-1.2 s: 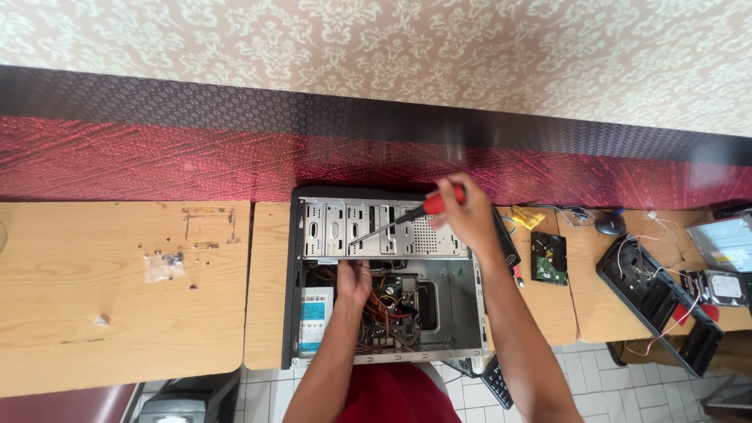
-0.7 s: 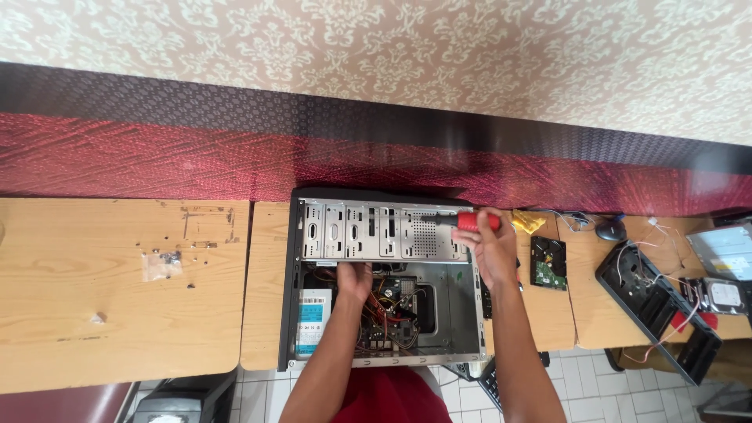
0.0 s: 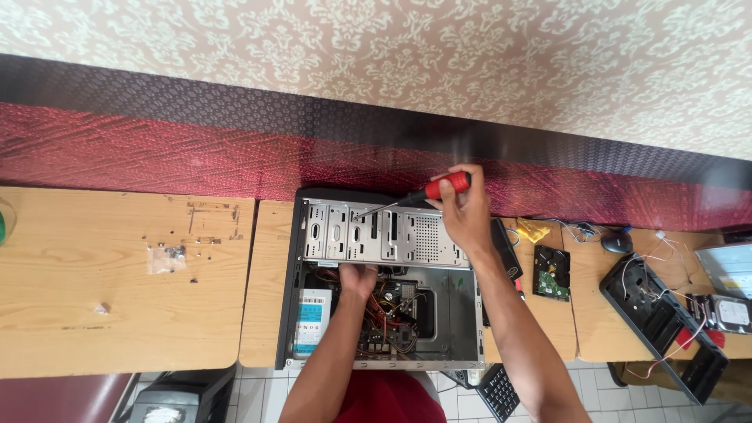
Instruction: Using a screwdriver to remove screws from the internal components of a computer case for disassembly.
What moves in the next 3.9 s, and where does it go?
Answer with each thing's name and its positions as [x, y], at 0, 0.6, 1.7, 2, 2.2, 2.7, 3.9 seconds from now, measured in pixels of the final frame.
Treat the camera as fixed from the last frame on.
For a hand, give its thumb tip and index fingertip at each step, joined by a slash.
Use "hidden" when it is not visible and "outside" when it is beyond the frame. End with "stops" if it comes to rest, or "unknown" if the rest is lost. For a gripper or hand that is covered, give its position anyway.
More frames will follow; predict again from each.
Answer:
red-handled screwdriver: [423, 194] [412, 187] [339, 178] [350, 191] [350, 191] [361, 200] [368, 196]
right hand: [446, 182]/[452, 171] [431, 175]/[437, 163] [320, 180]/[328, 161] [344, 187]/[346, 172] [351, 197]/[346, 185] [356, 191]/[357, 193] [370, 186]/[387, 173]

